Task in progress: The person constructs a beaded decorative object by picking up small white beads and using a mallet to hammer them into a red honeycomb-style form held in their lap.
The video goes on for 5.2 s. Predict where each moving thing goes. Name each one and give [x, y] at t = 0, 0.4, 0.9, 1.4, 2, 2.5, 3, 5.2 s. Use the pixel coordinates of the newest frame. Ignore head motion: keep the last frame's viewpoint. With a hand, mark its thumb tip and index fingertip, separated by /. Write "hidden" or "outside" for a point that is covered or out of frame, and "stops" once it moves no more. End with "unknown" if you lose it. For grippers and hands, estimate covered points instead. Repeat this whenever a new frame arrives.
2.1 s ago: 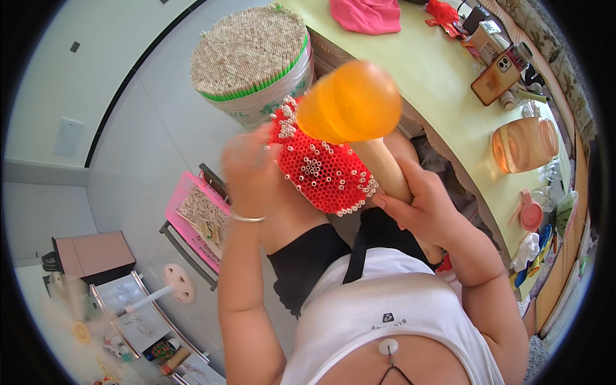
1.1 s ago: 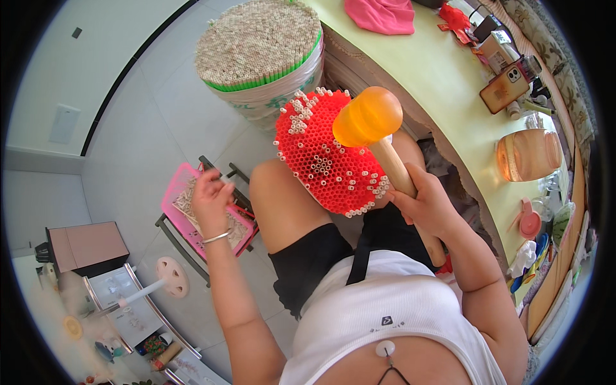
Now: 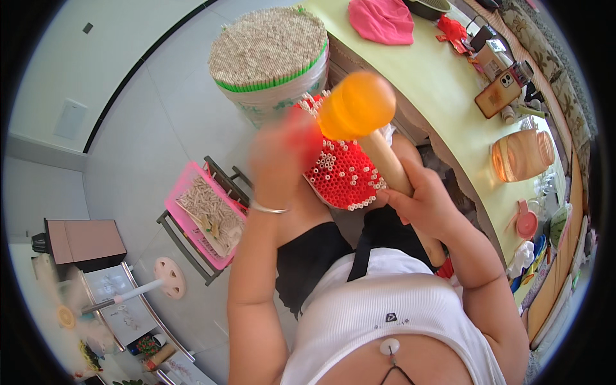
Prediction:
orange-headed mallet with wooden handle: [368, 131] [373, 123] [373, 146] [376, 146] [377, 144] [378, 122] [358, 123] [356, 134]
handful of small white tube beads: hidden hidden hidden [208, 238] [207, 238] [246, 167] [288, 138] [266, 144]
left hand: [291, 141]/[287, 136] [240, 226]/[230, 224] [247, 217]/[242, 217] [199, 232]/[202, 229] [201, 229]/[205, 225] [265, 158]/[270, 154] [306, 130]/[311, 134] [295, 139]/[296, 131]
right hand: [379, 193]/[388, 179] [383, 177]/[389, 166] [381, 194]/[386, 189] [381, 190]/[385, 188] [382, 188]/[386, 187] [389, 179]/[388, 165] [377, 177]/[375, 157] [375, 188]/[380, 165]

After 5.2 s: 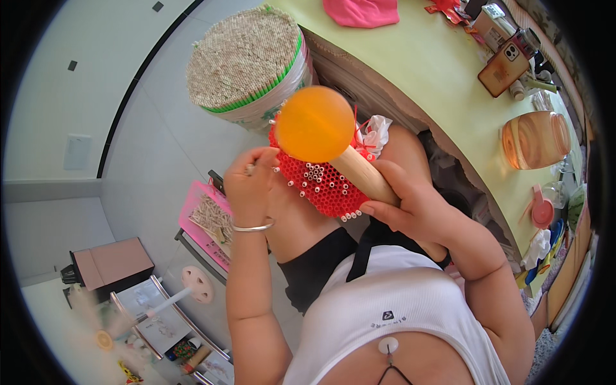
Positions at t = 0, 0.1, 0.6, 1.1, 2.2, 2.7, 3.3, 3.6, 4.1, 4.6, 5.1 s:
orange-headed mallet with wooden handle: [337, 150] [325, 161] [322, 138] [381, 135] [328, 146] [370, 127] [372, 134] [363, 131] [339, 104] [371, 147] [372, 146]
handful of small white tube beads: [250, 168] [255, 186] [251, 184] [304, 143] [257, 168] [305, 135] [287, 144] [277, 149] [259, 158] [283, 150] [285, 141]
left hand: [279, 159]/[279, 149] [255, 164]/[262, 158] [256, 158]/[267, 153] [305, 140]/[308, 134] [264, 144]/[274, 141] [305, 133]/[306, 127] [312, 136]/[311, 135] [310, 129]/[305, 125] [252, 130]/[269, 138] [287, 129]/[299, 127] [276, 113]/[297, 122]
right hand: [362, 209]/[367, 180] [354, 208]/[363, 184] [361, 189]/[373, 171] [389, 188]/[398, 184] [360, 189]/[372, 175] [382, 182]/[392, 179] [382, 189]/[391, 185] [375, 189]/[384, 181] [370, 165]/[383, 151] [385, 197]/[389, 185] [382, 193]/[390, 188]

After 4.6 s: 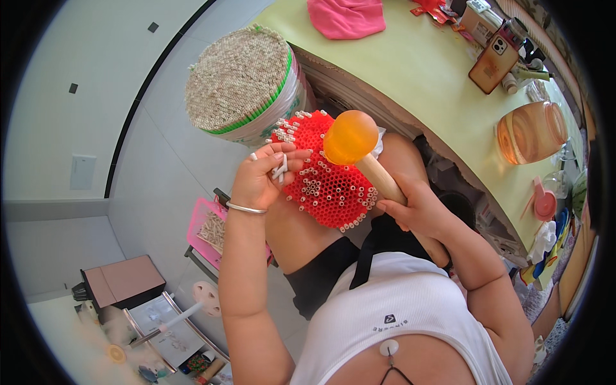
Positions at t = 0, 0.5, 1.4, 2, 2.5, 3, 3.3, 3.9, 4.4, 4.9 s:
orange-headed mallet with wooden handle: [363, 159] [364, 158] [368, 157] [380, 153] [384, 153] [381, 152] [379, 155] [377, 154] [348, 138] [331, 139]
handful of small white tube beads: [279, 168] [279, 160] [259, 169] [268, 197] [272, 195] hidden hidden hidden [269, 143] [262, 172]
left hand: [281, 149]/[293, 145] [269, 135]/[290, 141] [248, 150]/[266, 139] [259, 182]/[273, 173] [267, 174]/[283, 164] [310, 143]/[308, 143] [312, 146]/[310, 142] [312, 146]/[310, 146] [283, 139]/[288, 138] [267, 153]/[274, 143]
right hand: [380, 206]/[384, 194] [376, 202]/[385, 196] [378, 201]/[380, 191] [389, 197]/[389, 185] [393, 197]/[392, 189] [390, 196]/[390, 190] [385, 197]/[388, 191] [384, 200]/[389, 193] [370, 192]/[377, 170] [364, 177]/[374, 161]

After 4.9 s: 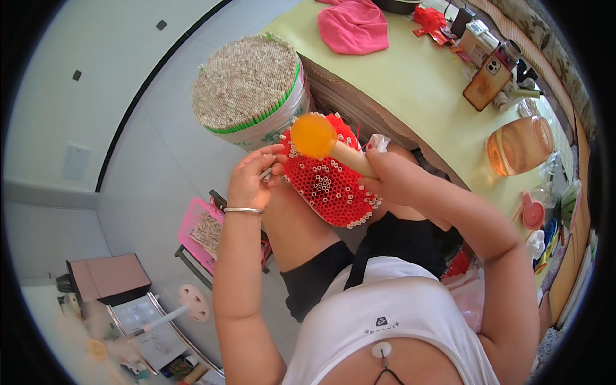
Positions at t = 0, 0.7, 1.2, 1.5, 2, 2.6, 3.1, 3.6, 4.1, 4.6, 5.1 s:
orange-headed mallet with wooden handle: [332, 146] [376, 155] [376, 156] [375, 157] [376, 157] [349, 147] [329, 147] [364, 153] [368, 154] [352, 150] [346, 138]
handful of small white tube beads: [265, 174] [301, 154] hidden hidden hidden hidden [268, 168] [294, 158] [285, 166] [275, 175] [265, 183]
left hand: [271, 156]/[277, 147] [310, 155]/[311, 153] [310, 151]/[314, 148] [306, 154]/[307, 151] [310, 155]/[311, 155] [292, 143]/[290, 138] [270, 152]/[278, 152] [305, 154]/[302, 150] [310, 156]/[307, 153] [308, 152]/[307, 149] [268, 162]/[277, 155]
right hand: [361, 182]/[371, 169] [384, 197]/[390, 194] [382, 197]/[387, 195] [381, 199]/[383, 194] [381, 199]/[382, 191] [369, 197]/[379, 186] [358, 184]/[368, 172] [378, 194]/[388, 191] [378, 195]/[387, 191] [367, 195]/[376, 186] [368, 181]/[377, 167]

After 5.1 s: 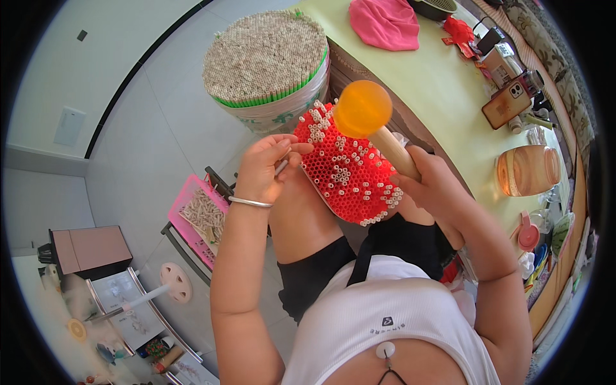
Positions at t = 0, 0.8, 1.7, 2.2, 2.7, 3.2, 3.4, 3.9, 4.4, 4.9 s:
orange-headed mallet with wooden handle: [376, 132] [391, 161] [391, 162] [391, 163] [392, 163] [384, 142] [366, 137] [389, 139] [398, 150] [364, 152]
handful of small white tube beads: [281, 166] [308, 139] hidden hidden hidden hidden [287, 136] [326, 147] [294, 150] [263, 154]
left hand: [289, 143]/[298, 136] [308, 118]/[320, 122] [328, 135]/[329, 132] [330, 136]/[329, 136] [332, 138]/[333, 135] [313, 125]/[316, 123] [286, 128]/[295, 123] [324, 144]/[323, 141] [326, 144]/[326, 143] [272, 131]/[274, 128]
right hand: [393, 180]/[401, 167] [395, 199]/[400, 192] [395, 199]/[400, 192] [394, 200]/[399, 192] [393, 201]/[399, 193] [392, 192]/[399, 183] [380, 185]/[389, 167] [394, 188]/[400, 182] [398, 193]/[404, 193] [378, 192]/[390, 177]

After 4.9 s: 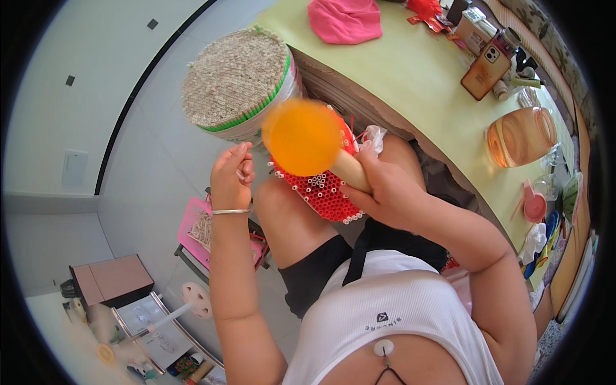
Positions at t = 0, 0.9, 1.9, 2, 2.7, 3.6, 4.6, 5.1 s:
orange-headed mallet with wooden handle: [325, 154] [364, 146] [333, 158] [322, 154] [363, 150] [366, 157] [361, 159] [310, 155]
handful of small white tube beads: hidden hidden hidden hidden hidden [215, 233] [301, 153] [240, 161]
left hand: [244, 150]/[247, 146] [301, 156]/[301, 150] [234, 168]/[226, 161] [220, 174]/[214, 170] [244, 236]/[239, 238] [214, 228]/[212, 226] [294, 150]/[302, 144] [247, 158]/[246, 147]
right hand: [346, 190]/[357, 172] [369, 188]/[377, 187] [354, 191]/[366, 176] [353, 188]/[365, 174] [374, 193]/[380, 183] [369, 196]/[377, 188] [365, 197]/[375, 189] [340, 190]/[351, 175]

